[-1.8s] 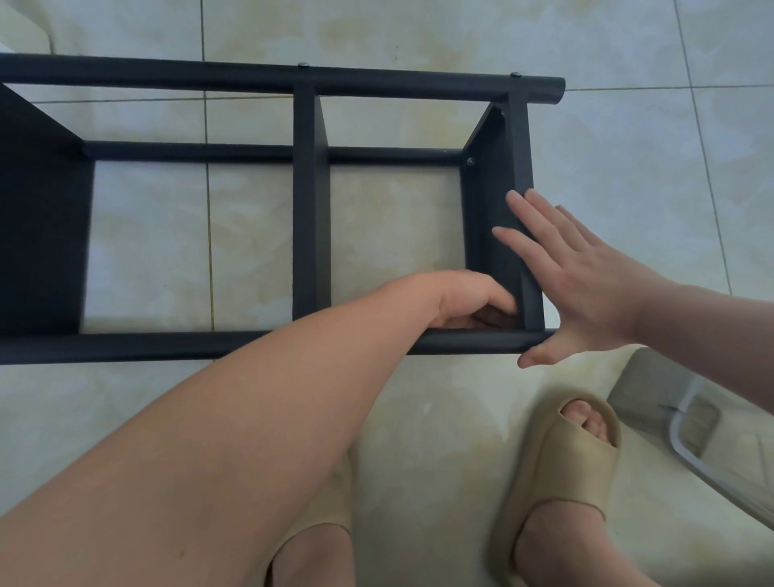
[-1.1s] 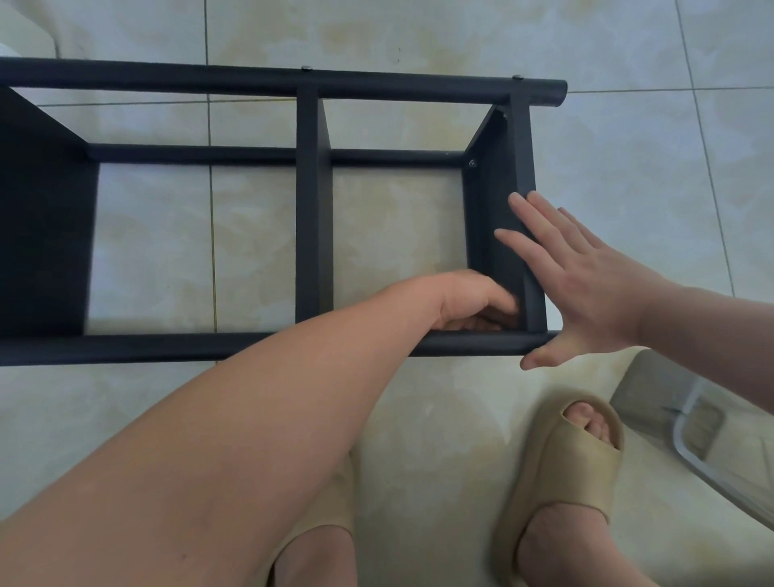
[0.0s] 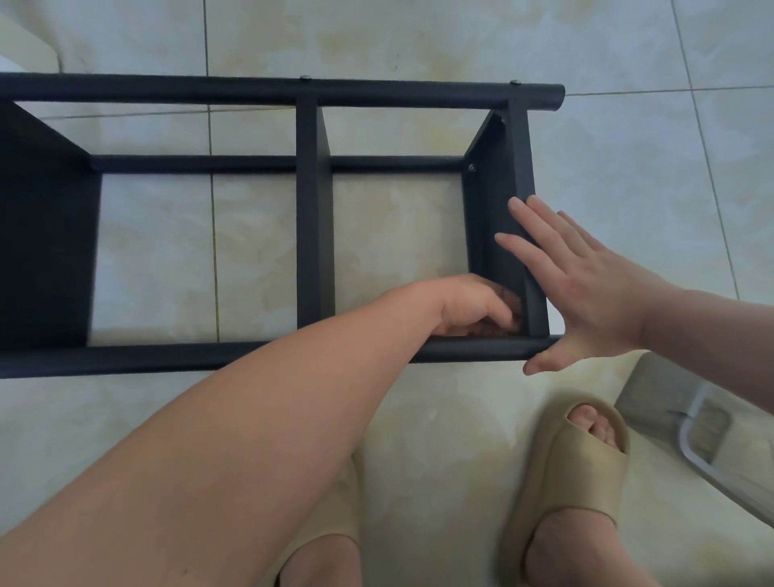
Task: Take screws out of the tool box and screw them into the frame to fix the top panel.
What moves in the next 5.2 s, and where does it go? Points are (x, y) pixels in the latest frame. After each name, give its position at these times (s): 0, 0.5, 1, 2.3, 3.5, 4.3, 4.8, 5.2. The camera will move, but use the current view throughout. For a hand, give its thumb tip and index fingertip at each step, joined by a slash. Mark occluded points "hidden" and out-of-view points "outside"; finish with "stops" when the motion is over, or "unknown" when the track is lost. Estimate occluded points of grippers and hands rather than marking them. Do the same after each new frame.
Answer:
small silver wrench: hidden (684, 413) (684, 413) outside hidden outside (474, 280) (503, 306)
left hand: (511, 333)/(528, 332) (568, 225)/(585, 227) (738, 438)/(732, 416) (759, 336)/(737, 302) unknown
right hand: (516, 369)/(502, 234) (620, 337)/(611, 255) (756, 413)/(740, 394) outside unknown

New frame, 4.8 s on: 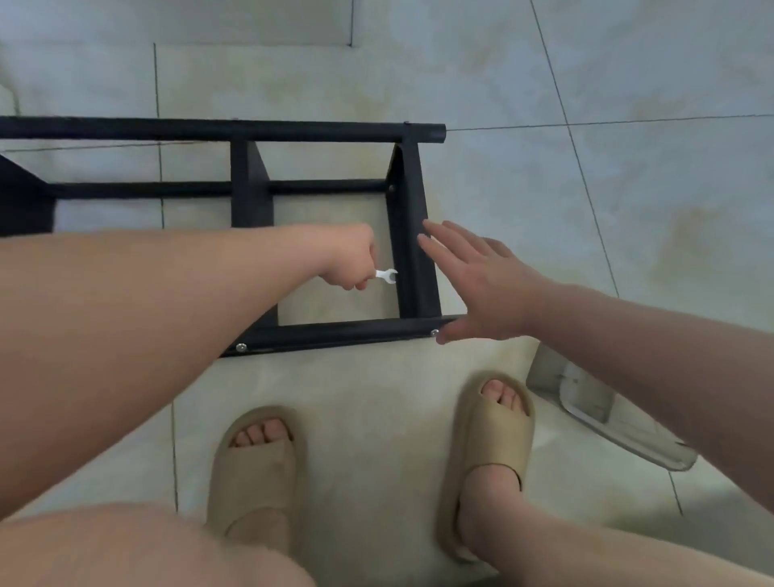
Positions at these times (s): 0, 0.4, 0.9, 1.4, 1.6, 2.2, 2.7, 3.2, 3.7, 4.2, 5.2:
small silver wrench: (383, 275) (410, 294) (410, 295) (410, 281) (410, 279) (409, 280) (410, 283) (410, 281) (409, 284) (409, 288) (409, 302)
left hand: (365, 274)/(367, 284) (401, 296)/(403, 304) (411, 294)/(415, 295) (414, 278)/(413, 282) (419, 276)/(416, 276) (414, 275)/(413, 277) (416, 276)/(413, 278) (413, 274)/(412, 281) (411, 276)/(409, 282) (407, 280)/(408, 287) (407, 304)/(408, 307)
right hand: (431, 335)/(423, 231) (422, 348)/(415, 238) (414, 342)/(404, 229) (413, 339)/(405, 230) stops

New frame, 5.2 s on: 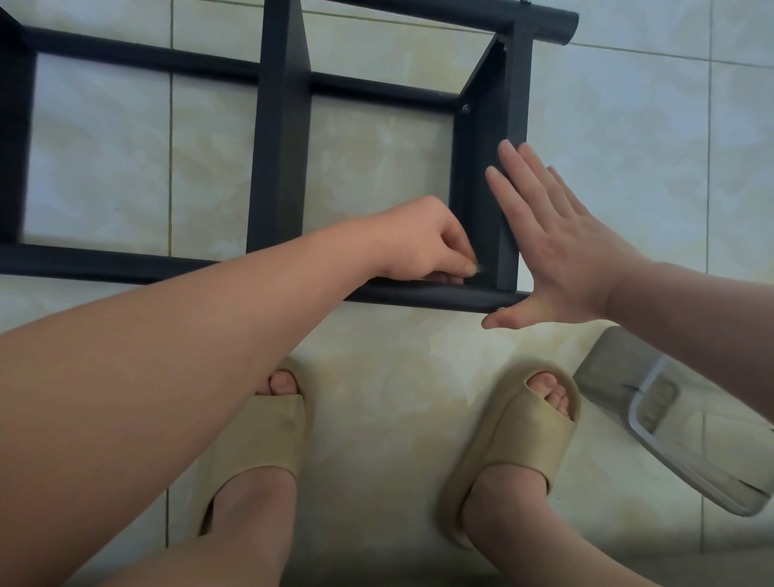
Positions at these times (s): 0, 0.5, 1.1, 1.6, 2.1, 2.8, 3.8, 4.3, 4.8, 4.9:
small silver wrench: (478, 269) (484, 243) (487, 243) (485, 246) (487, 240) (484, 246) (480, 261) (484, 270) (486, 249) (487, 245)
left hand: (469, 269)/(469, 273) (487, 239)/(483, 241) (491, 229)/(485, 230) (488, 236)/(483, 236) (486, 225)/(482, 234) (481, 230)/(481, 241) (467, 259)/(468, 268) (477, 276)/(476, 284) (488, 243)/(482, 248) (489, 236)/(482, 238)

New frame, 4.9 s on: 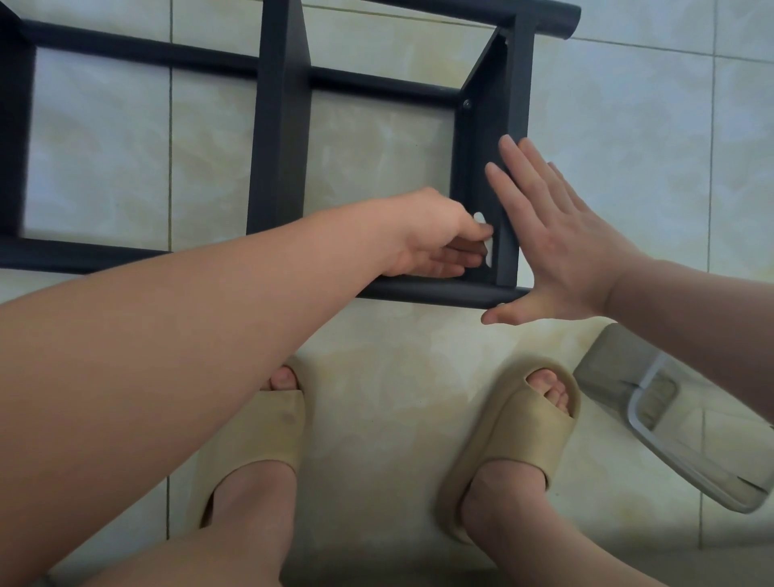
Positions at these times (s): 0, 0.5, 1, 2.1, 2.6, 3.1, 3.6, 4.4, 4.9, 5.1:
small silver wrench: (487, 241) (489, 229) (487, 235) (479, 250) (481, 265) (472, 251) (485, 241) (488, 231) (488, 236) (487, 238)
left hand: (490, 231)/(482, 234) (490, 215)/(489, 214) (486, 223)/(483, 230) (462, 244)/(465, 252) (472, 273)/(467, 280) (462, 244)/(465, 249) (488, 227)/(479, 226) (490, 218)/(485, 218) (486, 225)/(483, 232) (483, 227)/(481, 232)

